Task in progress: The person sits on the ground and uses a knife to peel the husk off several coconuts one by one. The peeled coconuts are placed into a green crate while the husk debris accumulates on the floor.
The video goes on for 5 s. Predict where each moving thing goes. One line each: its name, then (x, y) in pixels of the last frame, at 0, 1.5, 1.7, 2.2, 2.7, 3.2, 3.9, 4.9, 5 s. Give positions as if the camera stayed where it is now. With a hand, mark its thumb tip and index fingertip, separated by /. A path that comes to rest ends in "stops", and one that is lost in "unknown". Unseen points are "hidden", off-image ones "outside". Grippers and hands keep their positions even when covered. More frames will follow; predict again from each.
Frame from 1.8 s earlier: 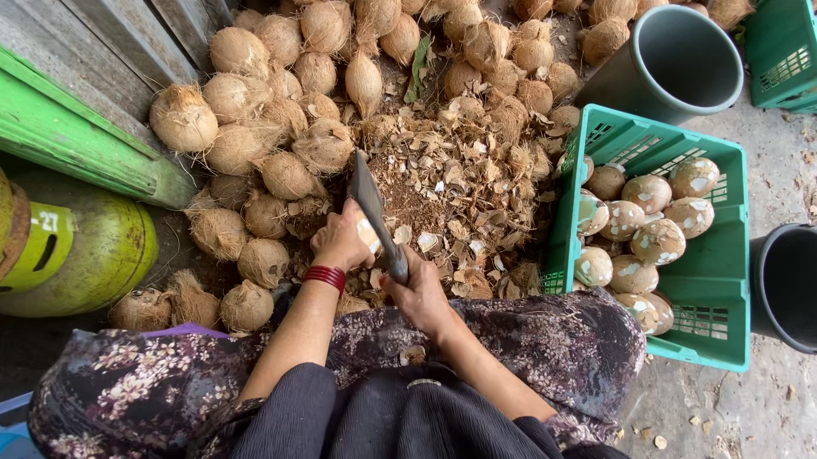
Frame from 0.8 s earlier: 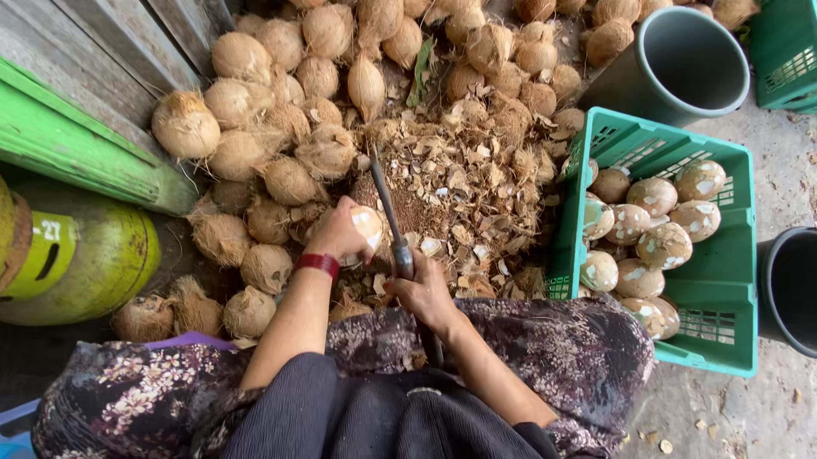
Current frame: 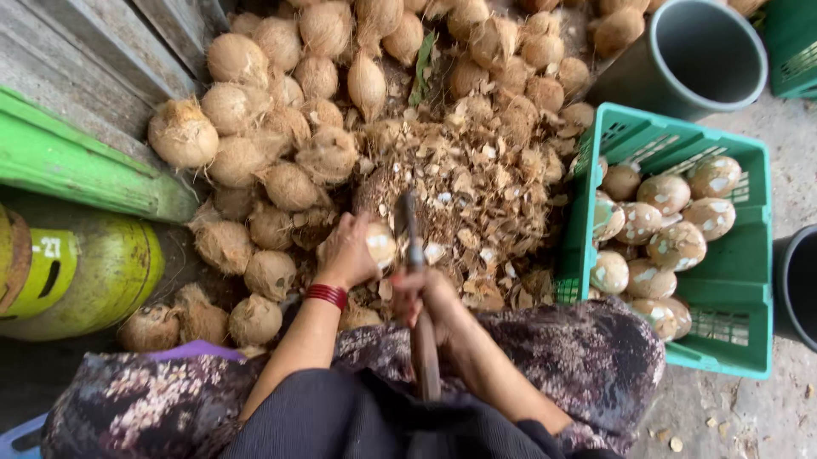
cleaver with wooden handle: (415, 255) (406, 251) (399, 262) (397, 263) (404, 258) (448, 240) (405, 255) (391, 252) (395, 254)
partly peeled coconut: (374, 246) (363, 228) (366, 234) (368, 232) (376, 239) (380, 241) (361, 224) (361, 230) (365, 233)
left hand: (383, 266)/(376, 223) (364, 264)/(361, 206) (364, 265)/(363, 209) (365, 263)/(368, 210) (376, 270)/(372, 206) (383, 278)/(386, 220) (366, 263)/(360, 203) (369, 265)/(354, 201) (371, 269)/(361, 209)
right hand: (395, 279)/(401, 278) (399, 291)/(405, 283) (389, 287)/(399, 286) (395, 293)/(396, 288) (392, 295)/(402, 287) (429, 277)/(437, 268) (396, 287)/(404, 280) (385, 286)/(393, 281) (384, 289)/(391, 282)

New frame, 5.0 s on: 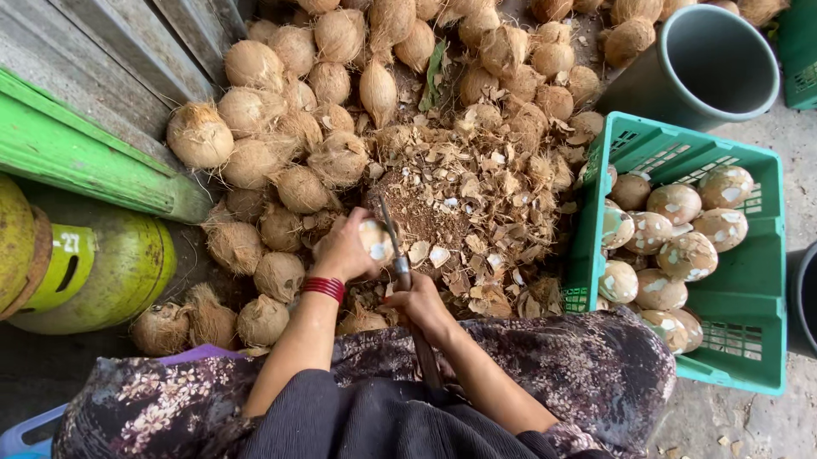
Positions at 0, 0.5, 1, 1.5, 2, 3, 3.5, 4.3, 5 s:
cleaver with wooden handle: (401, 264) (408, 266) (462, 251) (426, 264) (424, 267) (411, 274) stops
partly peeled coconut: (371, 242) (374, 247) (387, 237) (377, 236) (375, 237) (375, 240) (376, 245) (382, 244) (374, 237)
left hand: (376, 278)/(368, 218) (378, 282)/(367, 225) (397, 275)/(381, 218) (387, 274)/(375, 213) (390, 267)/(372, 210) (392, 276)/(367, 206) stops
right hand: (389, 298)/(396, 291) (403, 304)/(411, 295) (436, 291)/(450, 285) (409, 296)/(416, 296) (408, 299)/(413, 297) (402, 313)/(406, 305) (407, 303)/(413, 298) (399, 307)/(404, 300) (405, 301)/(405, 291)

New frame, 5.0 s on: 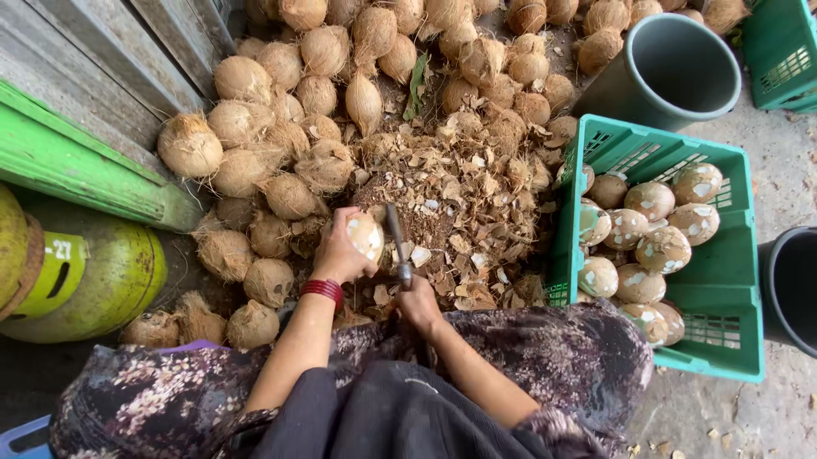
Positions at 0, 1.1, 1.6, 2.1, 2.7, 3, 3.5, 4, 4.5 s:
cleaver with wooden handle: (403, 268) (402, 262) (398, 267) (401, 257) (406, 264) (413, 254) (395, 260) (403, 274) (393, 269)
left hand: (377, 273)/(359, 209) (366, 273)/(355, 218) (371, 269)/(352, 218) (369, 265)/(364, 215) (366, 253)/(364, 212) (370, 258)/(368, 214) (360, 265)/(352, 217) (376, 268)/(344, 217) (371, 275)/(347, 215)

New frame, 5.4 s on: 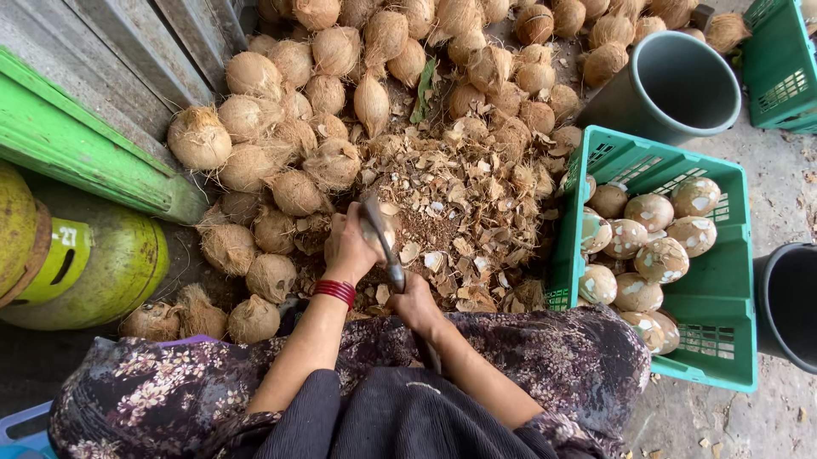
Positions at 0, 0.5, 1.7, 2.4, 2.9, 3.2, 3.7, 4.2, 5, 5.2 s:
cleaver with wooden handle: (393, 268) (406, 269) (394, 271) (393, 257) (407, 257) (406, 265) (407, 261) (399, 266) (401, 277) (387, 265)
left hand: (391, 234)/(364, 209) (376, 245)/(355, 214) (370, 240)/(365, 207) (381, 262)/(360, 217) (377, 263)/(356, 216) (371, 269)/(354, 218) (373, 264)/(346, 218) (373, 264)/(347, 217) (376, 275)/(356, 213) (379, 274)/(353, 209)
right hand: (394, 302)/(392, 293) (398, 302)/(400, 295) (390, 304)/(387, 285) (394, 298)/(395, 288) (393, 282)/(407, 283) (396, 300)/(403, 293) (396, 295)/(403, 288) (392, 301)/(400, 296) (396, 311)/(401, 306) (390, 302)/(386, 290)

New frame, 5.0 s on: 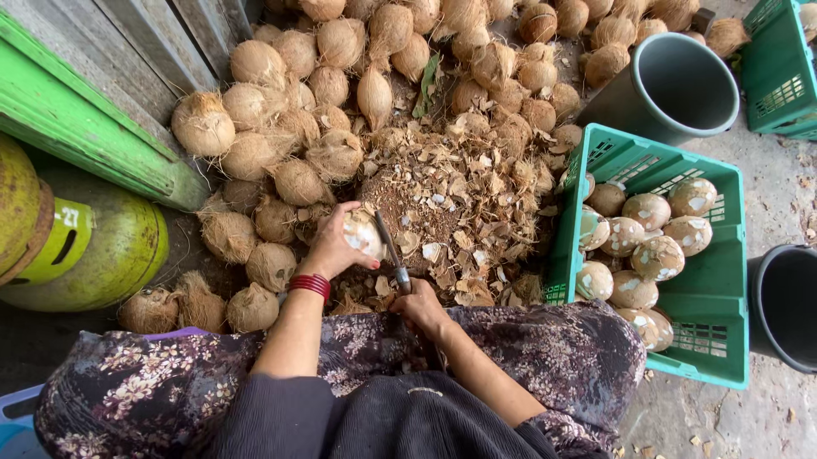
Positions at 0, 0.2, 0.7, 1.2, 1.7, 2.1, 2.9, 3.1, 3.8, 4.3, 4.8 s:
cleaver with wooden handle: (400, 272) (387, 259) (392, 251) (397, 250) (397, 258) (398, 270) (414, 259) (404, 262) (433, 245) (432, 247) (441, 250)
partly peeled coconut: (360, 235) (360, 235) (361, 225) (365, 222) (365, 228) (359, 226) (353, 235) (353, 232) (352, 240) (347, 236) (344, 224)
large curved coconut shell piece: hidden hidden hidden hidden hidden hidden hidden hidden (390, 225) (437, 209) (458, 205)
left hand: (375, 269)/(357, 207) (378, 268)/(353, 202) (379, 260)/(358, 203) (381, 255)/(357, 199) (381, 256)/(354, 197) (378, 260)/(354, 204) (373, 264)/(348, 206) (367, 253)/(341, 211) (355, 246)/(342, 215) (372, 247)/(328, 214) (351, 236)/(329, 202)
right hand: (394, 305)/(399, 300) (389, 296)/(385, 284) (390, 291)/(391, 283) (391, 291)/(396, 284) (392, 299)/(399, 290) (393, 303)/(397, 301) (413, 293)/(416, 282) (402, 294)/(408, 283) (420, 275)/(423, 271) (424, 274)/(427, 266) (421, 275)/(420, 270)

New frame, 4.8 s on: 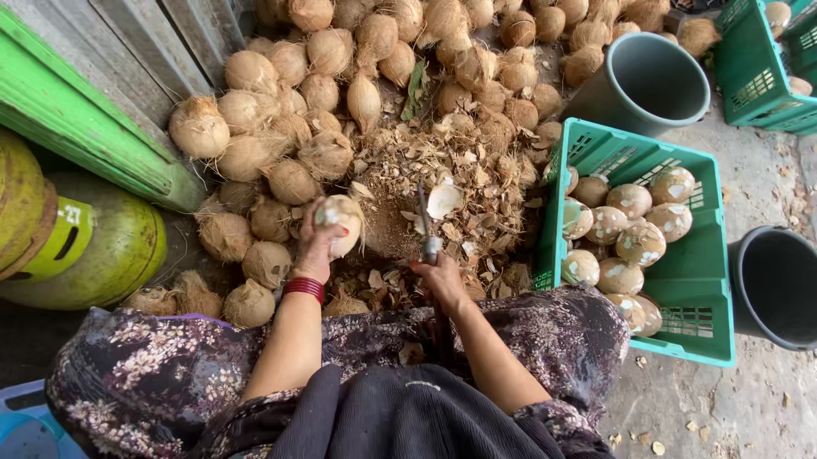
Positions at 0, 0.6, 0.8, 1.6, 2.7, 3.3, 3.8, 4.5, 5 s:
cleaver with wooden handle: (431, 245) (385, 251) (404, 254) (391, 252) (407, 262) (404, 250) (400, 252) (407, 245) (405, 265)
partly peeled coconut: (337, 223) (356, 230) (357, 225) (367, 231) (362, 238) stops
left hand: (344, 234)/(322, 203) (382, 234)/(346, 199) (375, 255)/(344, 206) (384, 257)/(362, 204) (377, 267)/(354, 213) (362, 264)/(363, 214) (361, 256)/(369, 209) (360, 257)/(370, 214) (364, 261)/(367, 217)
right hand: (414, 270)/(413, 265) (388, 276)/(390, 274) (397, 277)/(392, 273) (396, 281)/(393, 274) (401, 291)/(404, 284) (392, 281)/(399, 277) (394, 284)/(398, 281) (398, 277)/(404, 274) (396, 294)/(401, 289)

